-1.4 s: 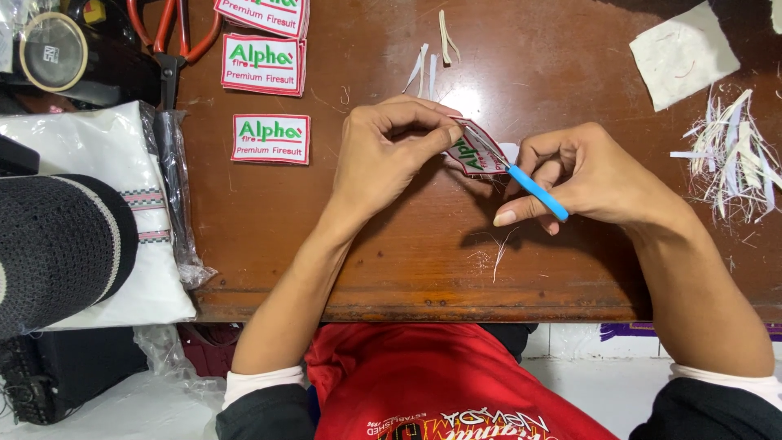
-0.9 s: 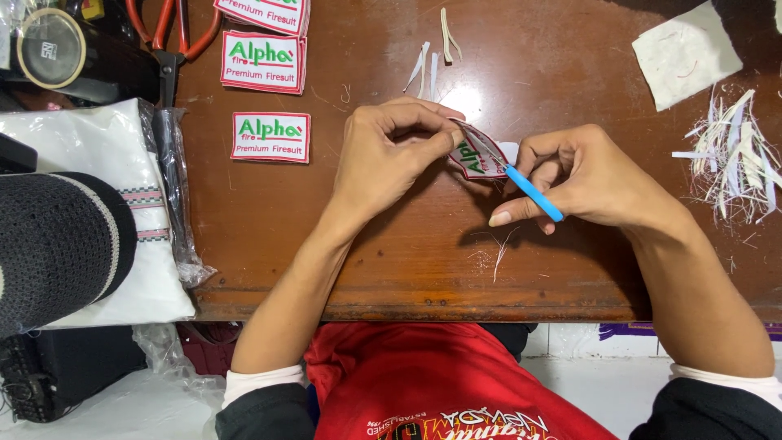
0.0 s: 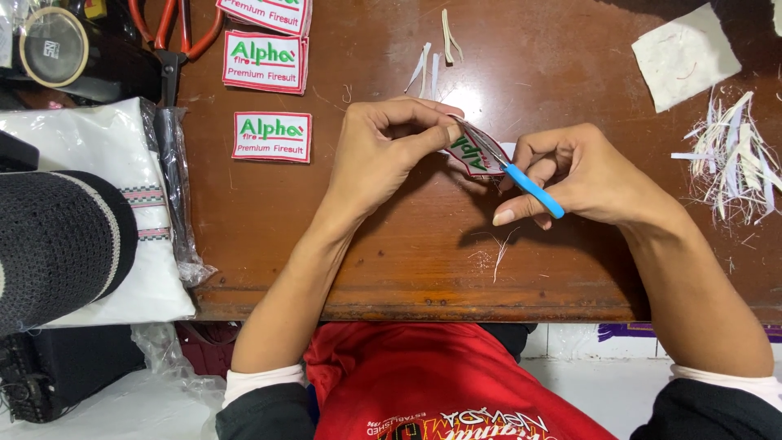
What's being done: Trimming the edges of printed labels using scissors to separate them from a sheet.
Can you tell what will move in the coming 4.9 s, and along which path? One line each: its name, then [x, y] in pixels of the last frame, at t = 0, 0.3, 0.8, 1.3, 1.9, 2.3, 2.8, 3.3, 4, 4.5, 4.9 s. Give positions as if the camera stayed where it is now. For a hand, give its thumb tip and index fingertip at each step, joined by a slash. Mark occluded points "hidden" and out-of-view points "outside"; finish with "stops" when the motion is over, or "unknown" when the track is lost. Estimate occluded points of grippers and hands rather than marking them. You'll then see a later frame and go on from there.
blue-handled scissors: [511, 170] [507, 168] [508, 164] [561, 102] [586, 81] [559, 103] [512, 168] [514, 161] [508, 156] [496, 157] [491, 163]
red-bordered Alpha label: [475, 149] [476, 148] [477, 145] [489, 153] [513, 126] [497, 157] [515, 111] [519, 110] [517, 103] [524, 89] [515, 95]
left hand: [458, 130]/[459, 128] [459, 134]/[461, 130] [461, 129]/[461, 125] [468, 135]/[469, 133] [468, 182]/[456, 158] [484, 137]/[488, 124] [471, 115]/[462, 94] [469, 115]/[462, 98] [471, 115]/[465, 98] [471, 118]/[469, 97] [451, 100]/[460, 100]
right hand: [501, 223]/[526, 200] [497, 221]/[524, 195] [494, 215]/[529, 195] [511, 150]/[560, 121] [537, 112]/[591, 94] [519, 142]/[556, 118] [499, 221]/[527, 200] [503, 212]/[510, 196] [497, 202]/[498, 187] [486, 203]/[478, 177] [481, 209]/[487, 182]

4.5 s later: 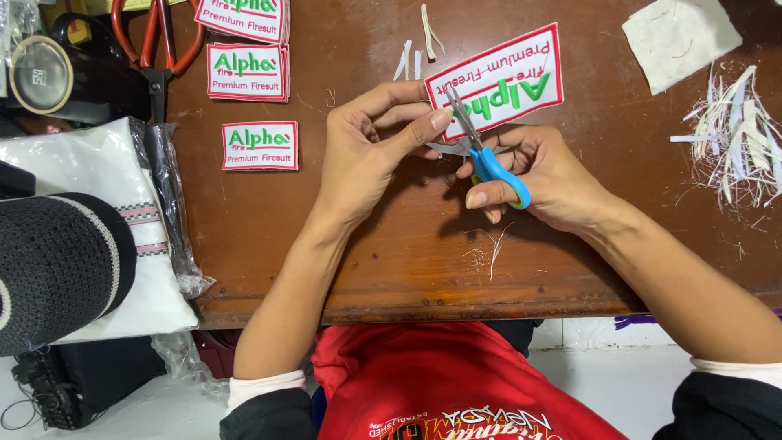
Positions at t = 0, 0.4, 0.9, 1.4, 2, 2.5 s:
left hand: [444, 118]/[443, 95] [422, 101]/[433, 99] [422, 98]/[434, 98] [423, 100]/[433, 92] [430, 94]/[437, 90] [424, 91]/[428, 84]
right hand: [472, 201]/[464, 175] [467, 208]/[473, 180] [464, 208]/[474, 178] [473, 203]/[485, 176] [462, 202]/[465, 167] [459, 209]/[466, 176]

